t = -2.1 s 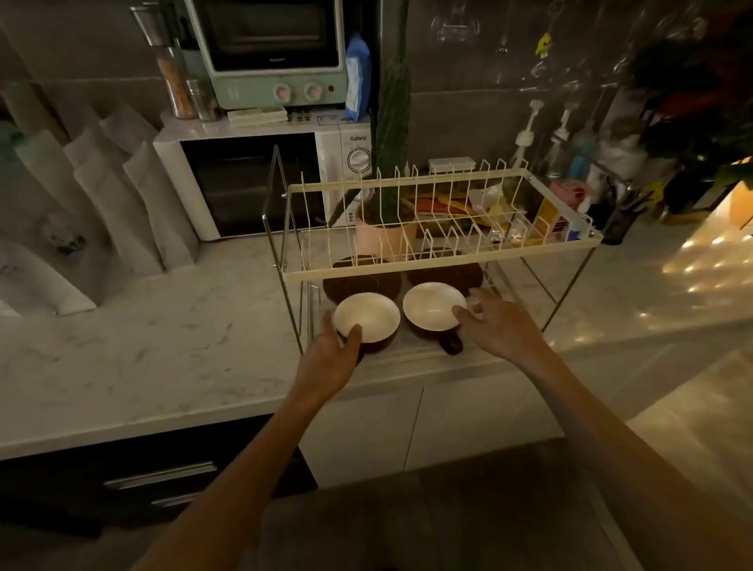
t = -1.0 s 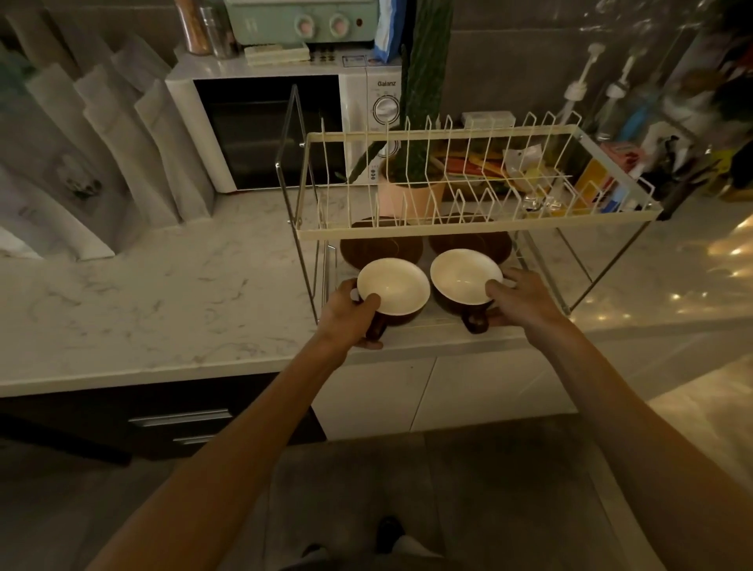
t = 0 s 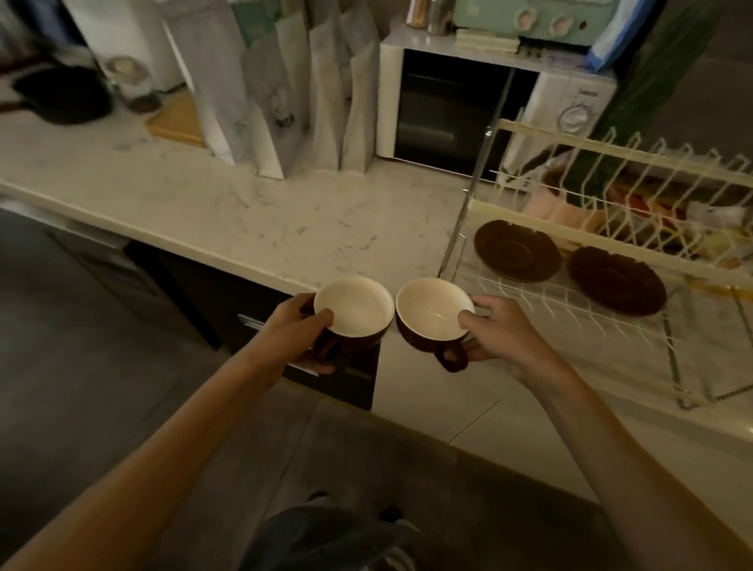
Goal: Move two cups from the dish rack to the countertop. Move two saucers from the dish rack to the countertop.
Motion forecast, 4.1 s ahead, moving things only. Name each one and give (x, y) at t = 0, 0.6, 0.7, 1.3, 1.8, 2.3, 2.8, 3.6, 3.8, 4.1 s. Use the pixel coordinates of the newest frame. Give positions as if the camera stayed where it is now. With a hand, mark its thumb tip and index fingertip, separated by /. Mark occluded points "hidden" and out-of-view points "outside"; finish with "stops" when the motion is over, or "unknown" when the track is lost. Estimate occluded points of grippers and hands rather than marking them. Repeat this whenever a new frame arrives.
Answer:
brown cup with white interior: (354, 311) (270, 236) (264, 222) (231, 192) (226, 192) stops
brown cup with white interior: (434, 314) (336, 243) (326, 231) (286, 193) (281, 189) stops
left hand: (333, 313)/(331, 296) (249, 236)/(240, 227) (243, 221)/(234, 213) (215, 193)/(205, 189) (210, 192)/(200, 190) (209, 195)/(199, 192) (204, 186)/(190, 184) (316, 222)/(320, 193) (353, 276)/(364, 245) (425, 324)/(437, 292)
right hand: (461, 319)/(458, 294) (354, 248)/(360, 235) (342, 234)/(349, 225) (293, 192)/(308, 195) (287, 190)/(301, 190) (287, 190)/(301, 190) (286, 183)/(304, 195) (339, 202)/(353, 184) (367, 242)/(378, 227) (448, 293)/(456, 276)

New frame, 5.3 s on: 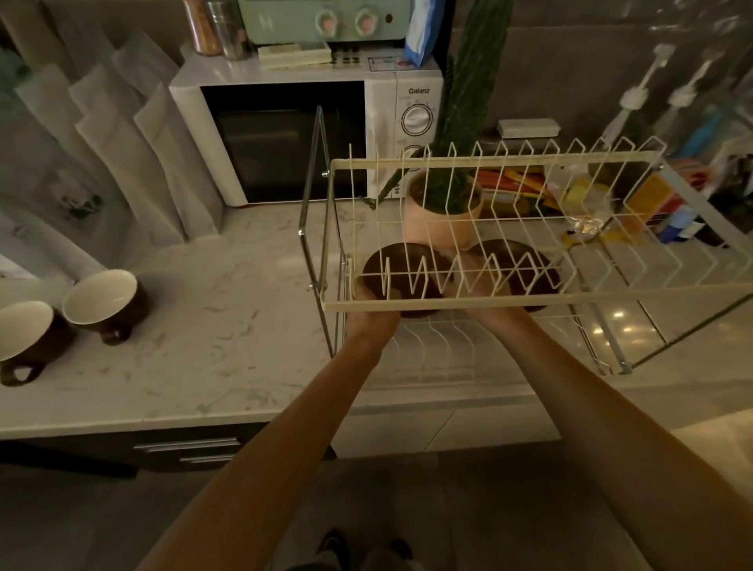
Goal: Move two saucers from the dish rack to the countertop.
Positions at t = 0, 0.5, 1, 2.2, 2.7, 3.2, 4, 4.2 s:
brown saucer: (407, 278) (416, 287) (425, 297) (338, 429) (257, 411) (240, 334) (245, 281) (247, 280)

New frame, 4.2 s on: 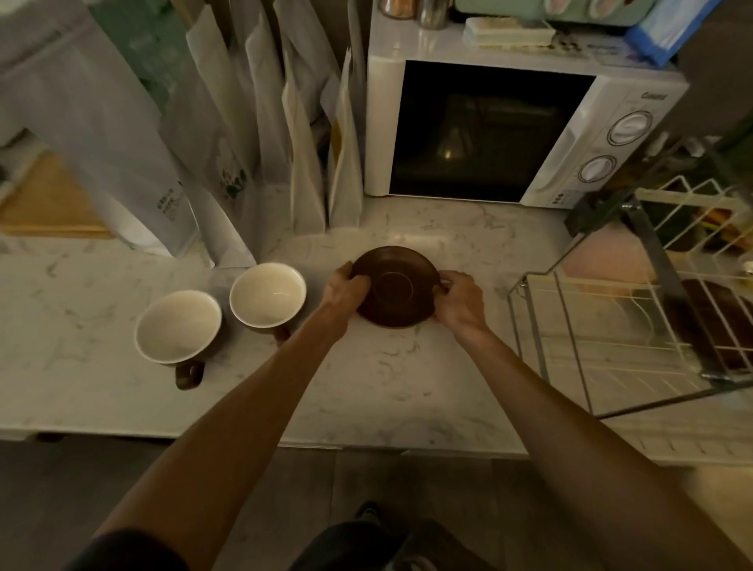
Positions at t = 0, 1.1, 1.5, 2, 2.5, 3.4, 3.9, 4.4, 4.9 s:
brown saucer: (712, 326) (712, 326) (712, 326) (712, 326) (712, 326) hidden hidden (688, 349) (682, 400)
left hand: (367, 283)/(363, 263) (377, 300)/(359, 274) (423, 378)/(417, 337) (574, 531)/(556, 471) (752, 515)/(720, 449) unknown
right hand: (437, 288)/(429, 278) (438, 290)/(442, 277) (453, 357)/(443, 326) (573, 504)/(541, 462) outside/(748, 419) unknown

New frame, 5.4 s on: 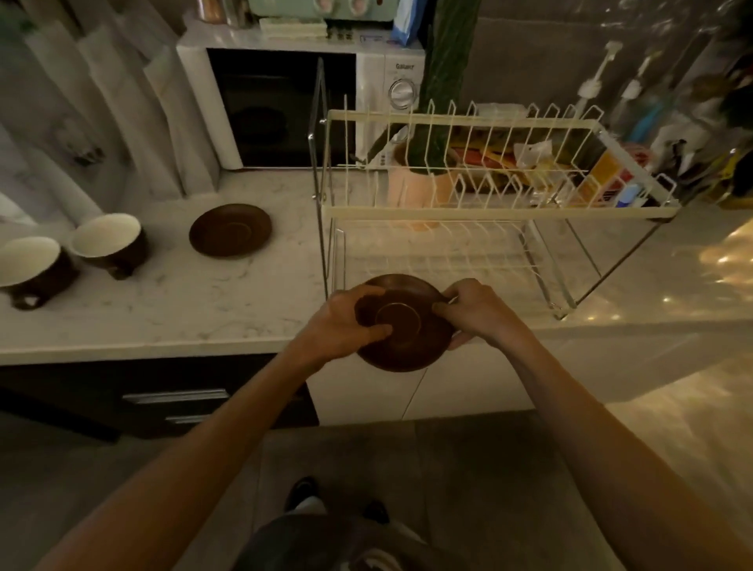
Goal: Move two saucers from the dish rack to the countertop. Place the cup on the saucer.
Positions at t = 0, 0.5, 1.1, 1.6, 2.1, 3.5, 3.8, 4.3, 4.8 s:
brown cup with white interior: (111, 243) (111, 243) (111, 243) (111, 243) (111, 243) (109, 238) (118, 236) (170, 206) (222, 210)
brown saucer: (401, 323) (330, 357) (227, 332) (225, 308) stops
left hand: (389, 329)/(384, 290) (314, 347)/(311, 319) (190, 295)/(190, 286) (178, 268)/(178, 264) (181, 264)/(180, 261) (85, 246)/(85, 247) (93, 243)/(89, 242) (137, 212)/(138, 212) (194, 214)/(199, 216)
right hand: (437, 308)/(437, 314) (360, 335)/(362, 342) (258, 304)/(265, 319) (243, 277)/(254, 294) (249, 279)/(256, 290) (133, 226)/(136, 219) (142, 227)/(144, 223) (195, 202)/(196, 194) (248, 211)/(246, 207)

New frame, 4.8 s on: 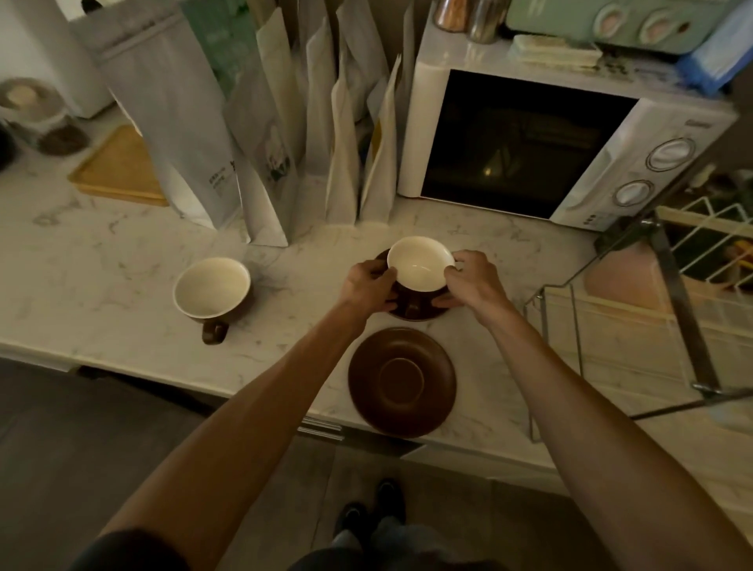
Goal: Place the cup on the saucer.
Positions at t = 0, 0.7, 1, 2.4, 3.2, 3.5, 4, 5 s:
brown cup with white interior: (214, 293) (214, 293) (214, 293) (214, 291) (251, 285) (293, 288) (374, 331) (408, 375)
left hand: (393, 270)/(389, 266) (391, 272)/(384, 266) (391, 271)/(381, 262) (192, 283)/(175, 271) (230, 272)/(212, 255) (275, 275)/(257, 252) (354, 325)/(337, 295) (399, 374)/(385, 347)
right hand: (451, 276)/(442, 266) (447, 275)/(441, 261) (443, 271)/(444, 262) (223, 283)/(232, 246) (270, 265)/(270, 249) (317, 268)/(319, 249) (403, 321)/(397, 301) (438, 358)/(430, 330)

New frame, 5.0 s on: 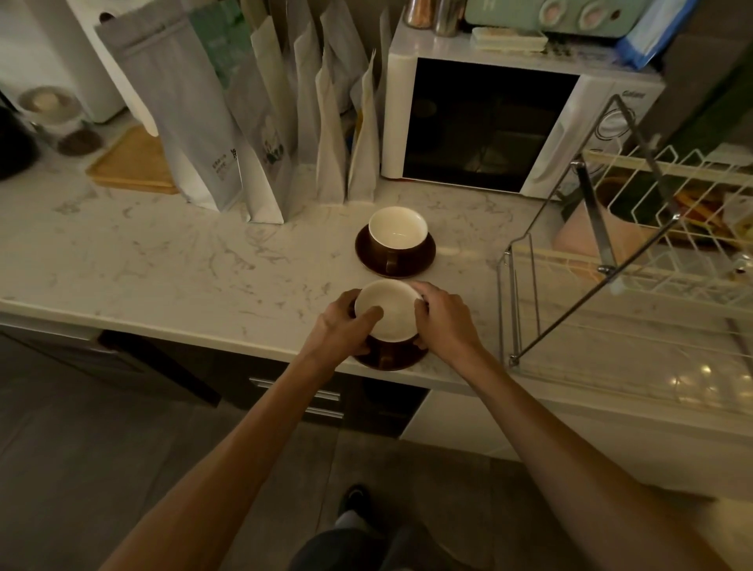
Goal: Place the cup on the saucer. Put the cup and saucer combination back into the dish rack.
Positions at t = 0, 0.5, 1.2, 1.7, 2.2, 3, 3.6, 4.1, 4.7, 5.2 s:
brown cup with white interior: (389, 314) (387, 312) (388, 314) (388, 314) (395, 327) (541, 426) (718, 415) (747, 346) (744, 325) (746, 323)
brown saucer: (389, 338) (389, 338) (389, 338) (387, 336) (390, 347) (509, 438) (662, 424) (698, 364) (700, 346) (702, 344)
left hand: (380, 307)/(369, 291) (381, 310)/(366, 290) (358, 302)/(343, 286) (360, 304)/(357, 294) (367, 316)/(365, 306) (512, 414)/(502, 393) (693, 402)/(659, 374) (732, 335)/(691, 319) (734, 318)/(706, 316) (737, 313)/(710, 314)
right hand: (415, 298)/(408, 277) (413, 295)/(406, 275) (419, 289)/(424, 276) (412, 299)/(411, 293) (424, 315)/(416, 307) (583, 415)/(563, 392) outside/(747, 387) outside outside outside

